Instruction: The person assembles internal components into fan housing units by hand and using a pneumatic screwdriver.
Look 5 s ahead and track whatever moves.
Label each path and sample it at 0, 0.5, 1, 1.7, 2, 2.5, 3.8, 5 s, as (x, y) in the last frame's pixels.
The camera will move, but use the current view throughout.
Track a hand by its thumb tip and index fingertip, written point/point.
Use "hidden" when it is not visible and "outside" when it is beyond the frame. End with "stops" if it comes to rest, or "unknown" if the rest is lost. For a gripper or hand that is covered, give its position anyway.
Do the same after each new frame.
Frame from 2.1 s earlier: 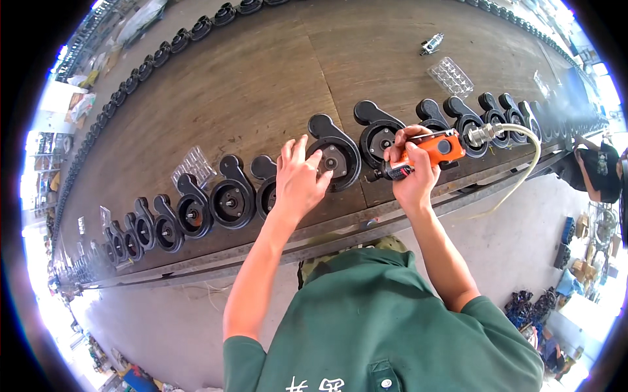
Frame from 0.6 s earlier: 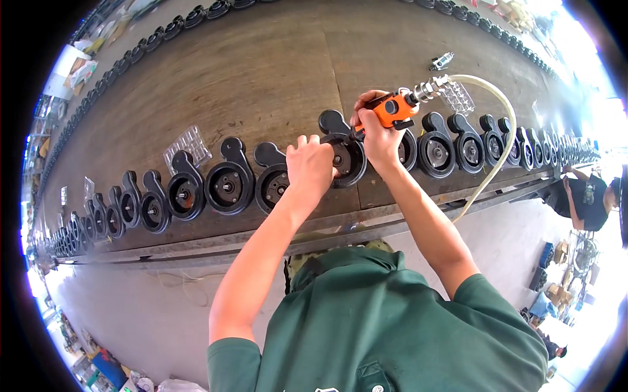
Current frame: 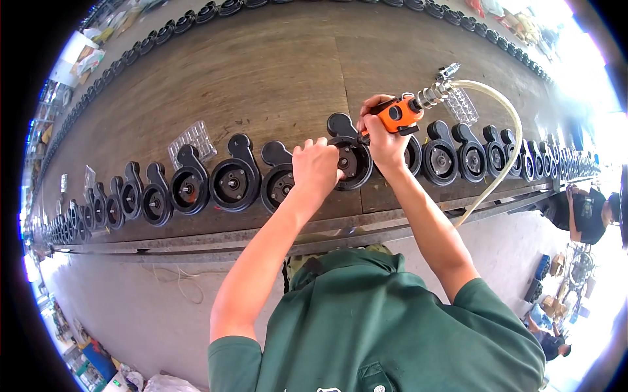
orange pneumatic screwdriver: (397, 116) (397, 115) (398, 115) (400, 115) (403, 118) (393, 120) (398, 134) (401, 148)
right hand: (366, 115)/(368, 108) (370, 115)/(372, 107) (369, 115)/(372, 109) (372, 115)/(375, 109) (374, 116)/(377, 108) (364, 120)/(366, 112) (366, 137)/(367, 124) (368, 148)/(369, 137)

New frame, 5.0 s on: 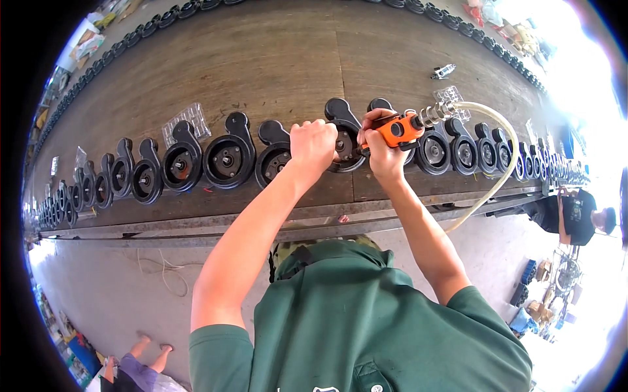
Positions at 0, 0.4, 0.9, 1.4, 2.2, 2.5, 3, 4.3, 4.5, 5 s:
orange pneumatic screwdriver: (397, 130) (395, 130) (388, 135) (388, 132) (372, 112) (371, 110) (357, 112) (347, 107) (379, 107) (395, 102)
left hand: (333, 156)/(327, 139) (333, 154)/(326, 140) (333, 154)/(327, 137) (338, 169)/(319, 122) (338, 176)/(315, 128) (340, 177)/(316, 128) (338, 176)/(315, 129) (337, 173)/(315, 127) (340, 173)/(320, 132) (338, 174)/(321, 154)
right hand: (365, 130)/(367, 119) (363, 131)/(364, 120) (358, 135)/(359, 125) (356, 134)/(357, 123) (337, 116)/(338, 101) (339, 113)/(339, 100) (328, 121)/(326, 113) (323, 118)/(320, 108) (346, 108)/(345, 94) (367, 101)/(368, 89)

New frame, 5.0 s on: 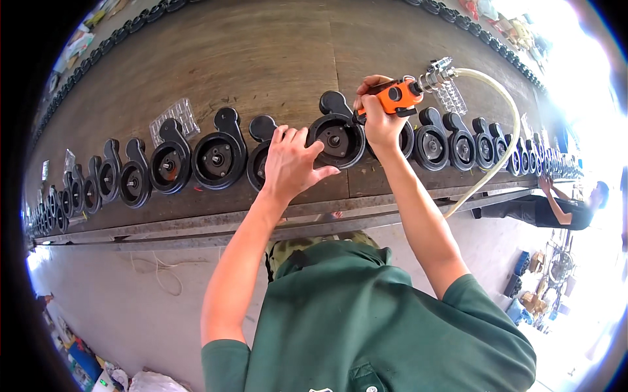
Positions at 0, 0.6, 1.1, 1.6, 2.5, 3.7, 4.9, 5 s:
orange pneumatic screwdriver: (395, 97) (395, 100) (370, 97) (392, 175) (387, 320) (421, 257) (505, 179) (504, 179)
black fan housing: (335, 140) (336, 140) (332, 141) (327, 140) hidden hidden (325, 123) (325, 123)
left hand: (334, 171)/(316, 150) (334, 173)/(319, 149) (332, 170)/(315, 149) (328, 152)/(331, 104) (309, 122)/(312, 77) unknown
right hand: (366, 95)/(367, 82) (363, 100)/(362, 88) (343, 102)/(343, 97) (380, 172)/(393, 163) (395, 320)/(392, 320) (431, 257)/(429, 258) (493, 178)/(498, 163) (487, 177)/(494, 161)

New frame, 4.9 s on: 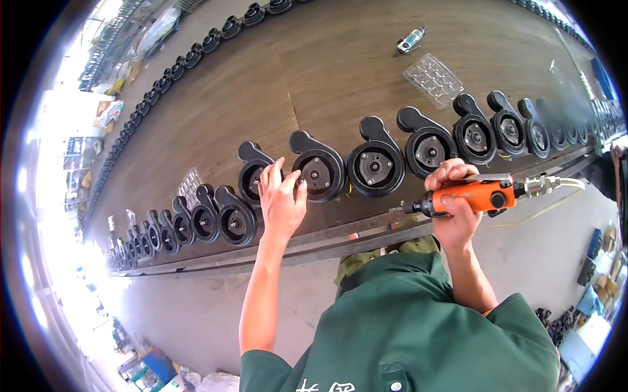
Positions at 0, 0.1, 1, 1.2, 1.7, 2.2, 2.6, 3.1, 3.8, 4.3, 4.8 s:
orange pneumatic screwdriver: (471, 198) (460, 202) (360, 146) (362, 142) (369, 145) (355, 133) (353, 126) (345, 122) (322, 122) (338, 123) (351, 136)
left hand: (301, 186)/(300, 170) (304, 184)/(303, 168) (323, 192)/(316, 159) (321, 191)/(317, 160) (324, 189)/(311, 163) (327, 187)/(314, 169) (328, 186)/(316, 171) (330, 185)/(318, 171) stops
right hand: (446, 201)/(453, 175) (429, 204)/(437, 178) (324, 150)/(320, 132) (327, 148)/(324, 130) (335, 152)/(332, 133) (326, 143)/(322, 126) (323, 133)/(320, 117) (318, 133)/(314, 117) (303, 138)/(296, 128) (312, 134)/(306, 121) (322, 148)/(317, 131)

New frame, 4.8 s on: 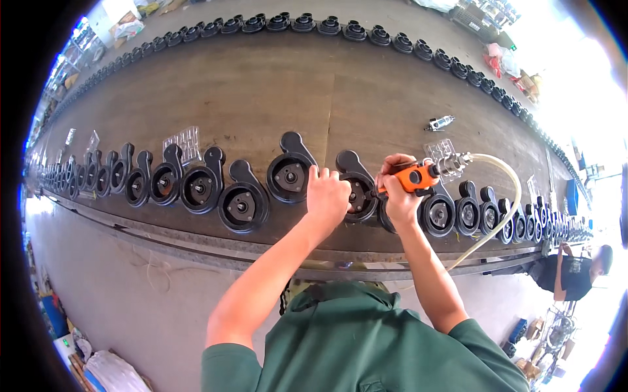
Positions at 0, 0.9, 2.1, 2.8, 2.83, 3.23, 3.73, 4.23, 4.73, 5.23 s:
orange pneumatic screwdriver: (414, 177) (409, 188) (404, 186) (397, 163) (395, 161) (392, 157) (392, 161) (382, 160) (366, 174) (363, 172)
right hand: (384, 175)/(388, 160) (379, 187)/(383, 171) (375, 186)/(377, 171) (371, 164)/(370, 152) (368, 163)/(367, 153) (366, 160)/(366, 152) (362, 162)/(360, 146) (356, 167)/(352, 151) (340, 180)/(338, 170) (338, 177)/(336, 167)

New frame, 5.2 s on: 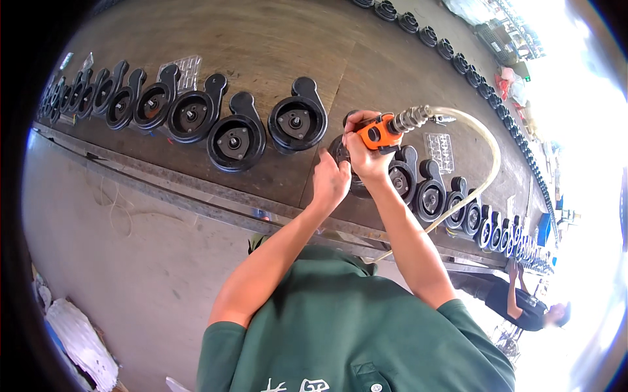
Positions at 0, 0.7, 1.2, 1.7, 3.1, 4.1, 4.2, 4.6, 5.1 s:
orange pneumatic screwdriver: (377, 133) (418, 166) (416, 169) (418, 167) (370, 184) (458, 234) (456, 235) (451, 238) (454, 208)
black fan housing: (351, 159) (350, 157) (351, 157) (351, 157) (341, 151) (359, 155) (354, 149) stops
left hand: (341, 163)/(327, 155) (337, 163)/(323, 153) (337, 163)/(324, 154) (338, 164)/(322, 150) (334, 169)/(329, 154) (368, 177)/(380, 160) (373, 174)/(390, 166) (371, 184)/(388, 167) (375, 193)/(388, 168)
right hand: (349, 132)/(350, 121) (393, 157)/(399, 141) (386, 159)/(393, 143) (389, 159)/(394, 144) (344, 194)/(365, 163) (445, 220)/(454, 213) (445, 222)/(453, 215) (439, 227)/(447, 220) (439, 192)/(451, 186)

